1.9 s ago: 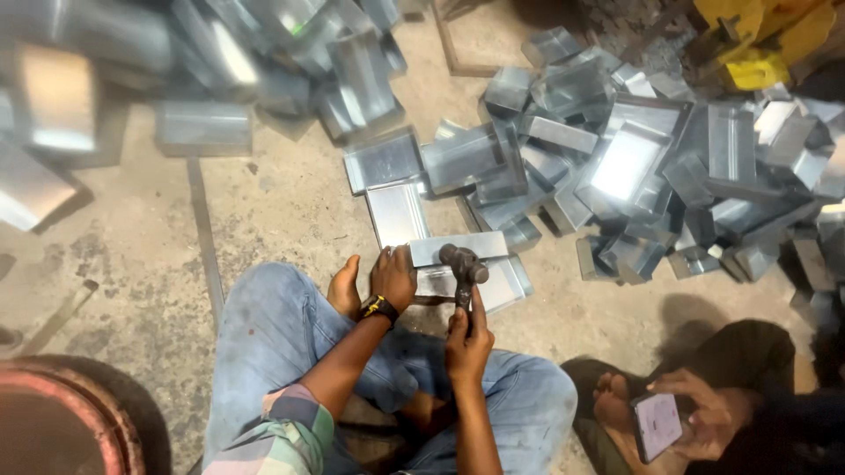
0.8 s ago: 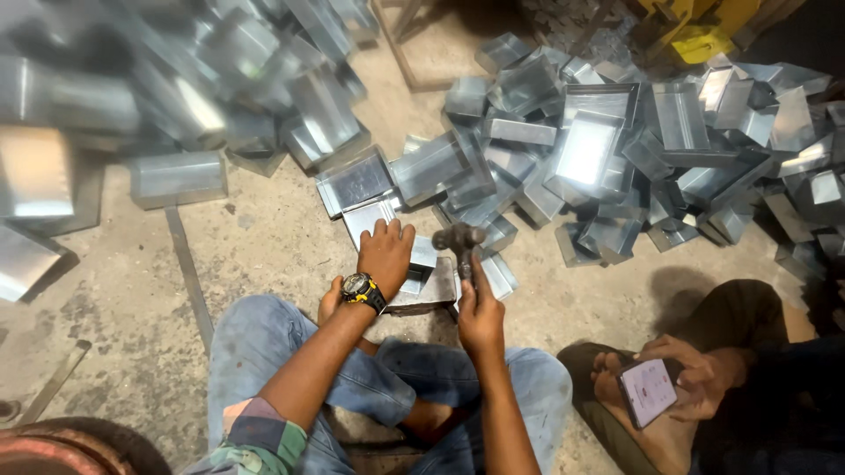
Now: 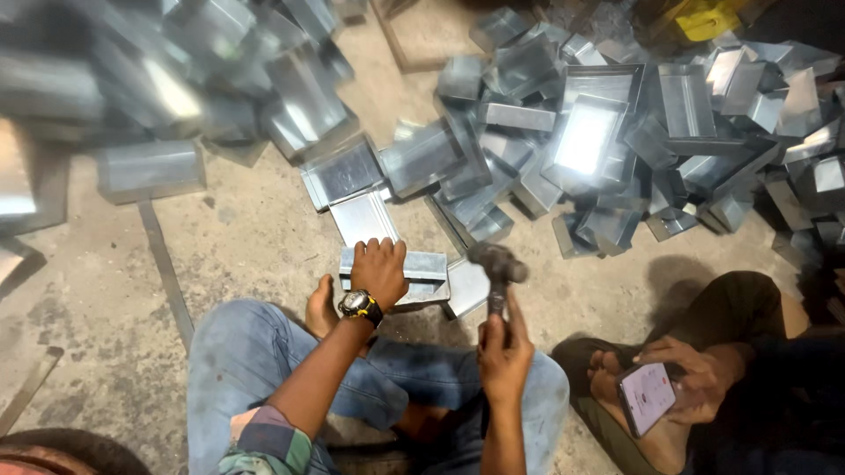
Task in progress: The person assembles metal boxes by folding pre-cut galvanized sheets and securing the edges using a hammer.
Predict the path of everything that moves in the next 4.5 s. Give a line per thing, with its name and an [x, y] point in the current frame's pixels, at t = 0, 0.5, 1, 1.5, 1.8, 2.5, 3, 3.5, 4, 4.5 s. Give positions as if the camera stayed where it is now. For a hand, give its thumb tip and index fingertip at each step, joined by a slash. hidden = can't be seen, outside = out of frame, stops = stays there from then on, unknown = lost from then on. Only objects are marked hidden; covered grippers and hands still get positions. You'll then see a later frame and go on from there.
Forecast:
ball-peen hammer: [498, 281] [481, 282] [485, 290] [489, 294] [507, 299] [426, 270] [410, 293] [506, 307] [523, 314] [528, 310]
folded galvanized metal box: [395, 270] [397, 276] [399, 275] [400, 274] [400, 272] [416, 279] [431, 269] [421, 281] [361, 249] hidden
left hand: [399, 275]/[400, 258] [397, 270]/[401, 259] [398, 269]/[400, 256] [403, 275]/[405, 257] [347, 278]/[318, 249] [389, 288]/[382, 269] [395, 292]/[380, 264] [390, 294]/[381, 293] [345, 286]/[358, 300] [234, 88]/[186, 71]
right hand: [495, 320]/[510, 292] [482, 304]/[492, 277] [478, 317]/[489, 289] [487, 318]/[497, 298] [496, 321]/[511, 300] [420, 300]/[429, 267] [419, 322]/[426, 287] [494, 333]/[513, 310] [510, 337]/[530, 315] [517, 332]/[533, 313]

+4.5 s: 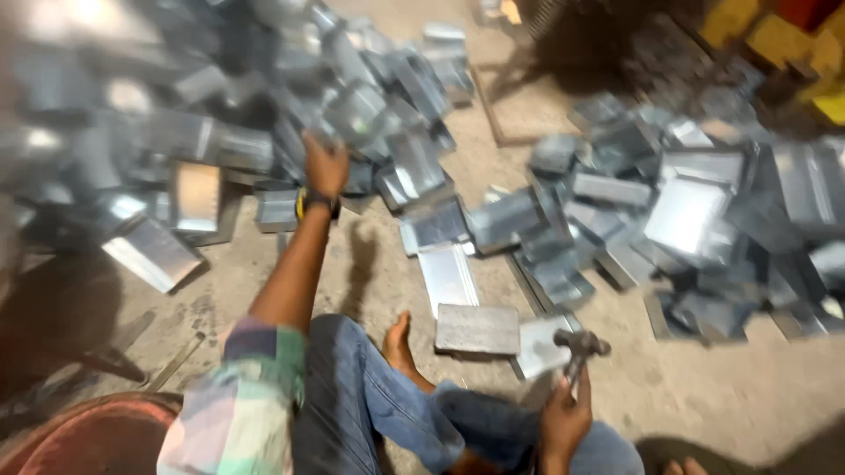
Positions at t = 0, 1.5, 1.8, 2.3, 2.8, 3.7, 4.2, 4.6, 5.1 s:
ball-peen hammer: [577, 359] [570, 355] [570, 360] [560, 359] [550, 351] [543, 354] [538, 358] [534, 349] [529, 349]
folded galvanized metal box: [449, 278] [428, 266] [455, 320] [468, 325] [466, 320] stops
left hand: [341, 139]/[312, 127] [413, 249]/[402, 252] [440, 294]/[443, 292] [479, 298]/[465, 278] [487, 316]/[464, 284] [482, 314]/[463, 282] [482, 311]/[464, 277] stops
right hand: [562, 380]/[583, 364] [557, 376]/[575, 364] [555, 378]/[574, 364] [547, 376]/[566, 362] [539, 372]/[559, 355] [531, 378]/[552, 361] [526, 383]/[548, 364] [519, 381]/[541, 359] [516, 378]/[534, 357]

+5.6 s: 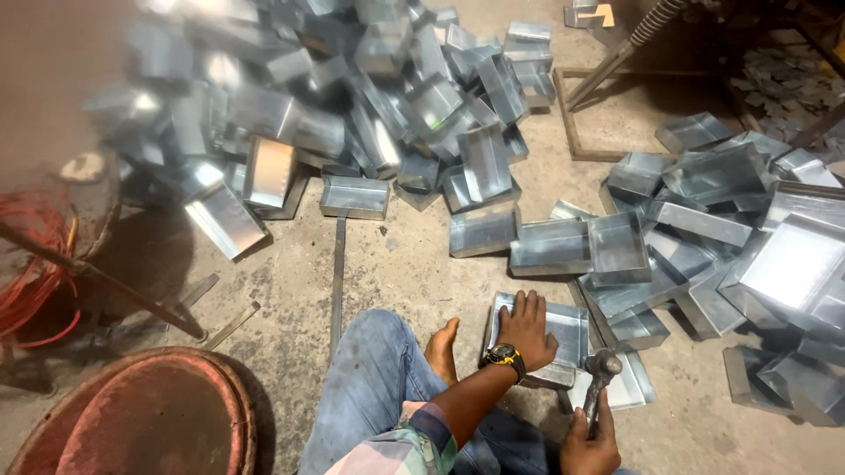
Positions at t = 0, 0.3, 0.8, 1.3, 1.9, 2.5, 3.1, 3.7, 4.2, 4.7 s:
ball-peen hammer: [598, 383] [609, 390] [602, 399] [607, 403] [597, 394] [597, 393] [597, 396] [599, 394] [642, 352] [624, 373]
left hand: [554, 343]/[541, 301] [544, 350]/[534, 307] [543, 347]/[535, 303] [543, 349]/[535, 303] [543, 349]/[535, 302] [543, 349]/[535, 303] [542, 351]/[535, 303] [542, 354]/[535, 305] [542, 368]/[532, 312] [540, 366]/[534, 312]
right hand: [580, 418]/[605, 400] [592, 425]/[617, 407] [590, 423]/[612, 403] [593, 435]/[615, 415] [584, 427]/[605, 406] [585, 427]/[604, 405] [584, 426]/[604, 406] [584, 425]/[605, 405] [620, 390]/[648, 367] [614, 404]/[634, 385]

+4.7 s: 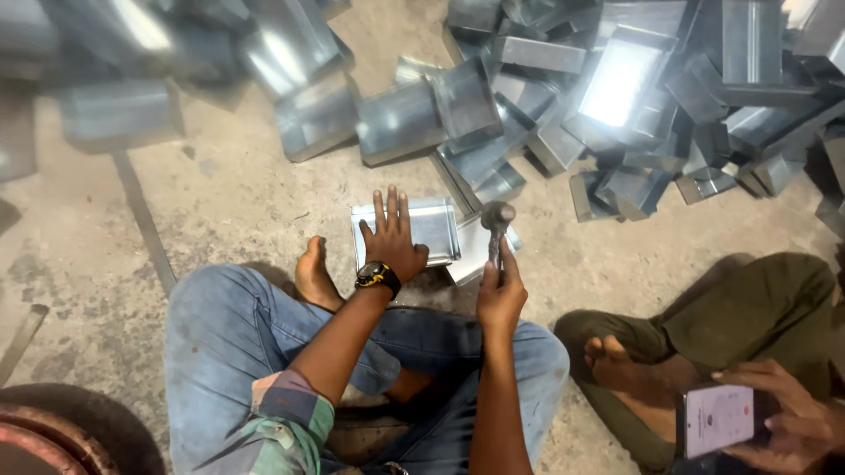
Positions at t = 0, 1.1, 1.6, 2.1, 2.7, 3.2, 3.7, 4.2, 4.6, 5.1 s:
ball-peen hammer: [496, 234] [468, 229] [468, 229] [468, 228] [468, 228] [476, 225] [486, 228] [493, 232] [492, 231] [486, 238]
folded galvanized metal box: [405, 235] [404, 235] [404, 234] [406, 233] [406, 233] [407, 230] [428, 229] [411, 224] [411, 220] [410, 217]
left hand: [419, 251]/[400, 196] [418, 247]/[398, 192] [417, 247]/[398, 192] [419, 247]/[398, 192] [417, 244]/[398, 191] [416, 232]/[403, 194] [403, 238]/[408, 212] [420, 236]/[401, 190] [421, 232]/[399, 187] [419, 224]/[398, 182]
right hand: [491, 265]/[506, 241] [463, 260]/[476, 232] [464, 259]/[476, 232] [463, 260]/[475, 231] [465, 258]/[475, 230] [475, 257]/[487, 230] [484, 256]/[498, 232] [487, 262]/[502, 236] [487, 267]/[500, 239] [481, 273]/[495, 245]

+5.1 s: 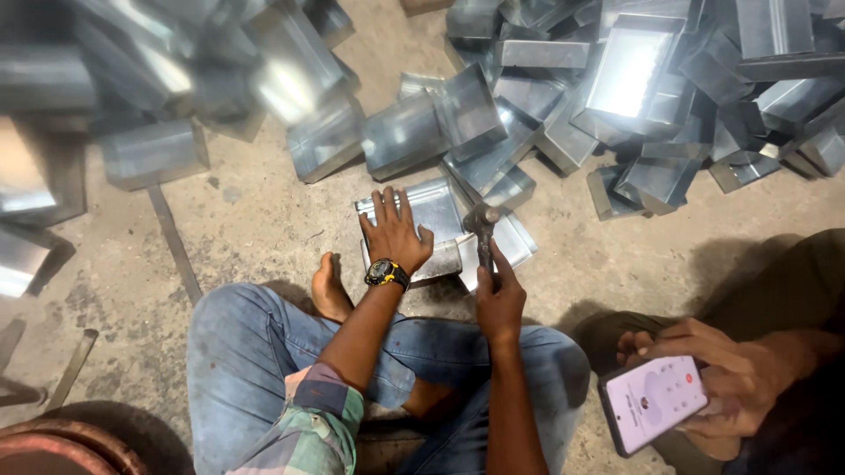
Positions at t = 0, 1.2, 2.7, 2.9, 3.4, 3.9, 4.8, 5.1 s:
ball-peen hammer: [483, 236] [589, 222] [482, 251] [490, 246] [483, 236] [476, 230] [477, 220] [486, 221]
folded galvanized metal box: [409, 222] [412, 214] [413, 223] [415, 219] [409, 228] [411, 232] [411, 239] [412, 241]
left hand: [419, 228]/[396, 188] [420, 229]/[405, 217] [421, 231]/[409, 216] [420, 232]/[408, 219] [416, 238]/[404, 223] [418, 243]/[405, 227] [420, 252]/[407, 235] [417, 255]/[405, 235]
right hand: [480, 271]/[493, 242] [538, 252]/[555, 229] [481, 279]/[491, 254] [487, 277]/[499, 252] [481, 266]/[491, 241] [475, 261]/[485, 235] [473, 255]/[486, 226] [475, 253]/[492, 228]

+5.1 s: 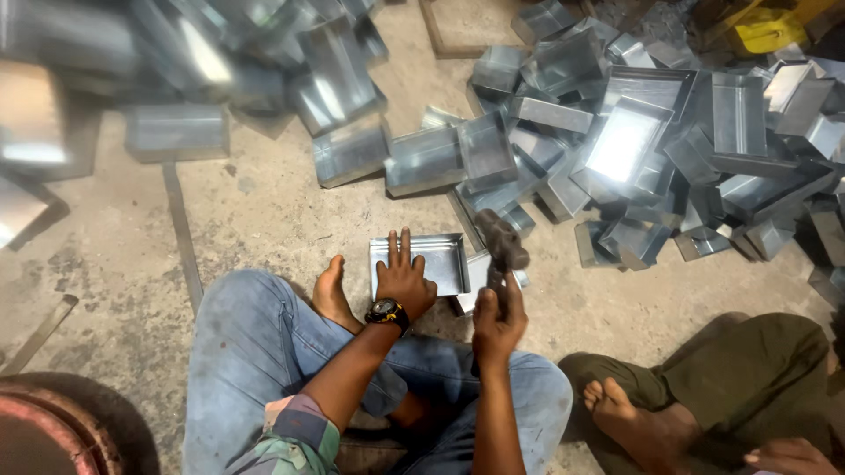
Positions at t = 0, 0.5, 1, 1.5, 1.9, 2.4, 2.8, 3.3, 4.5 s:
ball-peen hammer: [500, 259] [505, 268] [507, 266] [505, 267] [500, 265] [571, 274] [507, 269] [482, 267] [518, 274]
folded galvanized metal box: [419, 267] [419, 262] [418, 259] [419, 247] stops
left hand: [423, 281]/[412, 260] [422, 280]/[413, 260] [424, 277]/[413, 259] [420, 226]/[424, 224] [431, 263]/[426, 239] [431, 263]/[424, 240] [432, 262]/[425, 240] [432, 259]/[427, 238] [431, 253]/[425, 232]
right hand: [487, 288]/[504, 266] [497, 293]/[512, 274] [500, 290]/[514, 271] [500, 290]/[510, 273] [494, 292]/[506, 272] [538, 293]/[570, 268] [497, 296]/[511, 276] [480, 290]/[493, 268] [506, 302]/[516, 276]

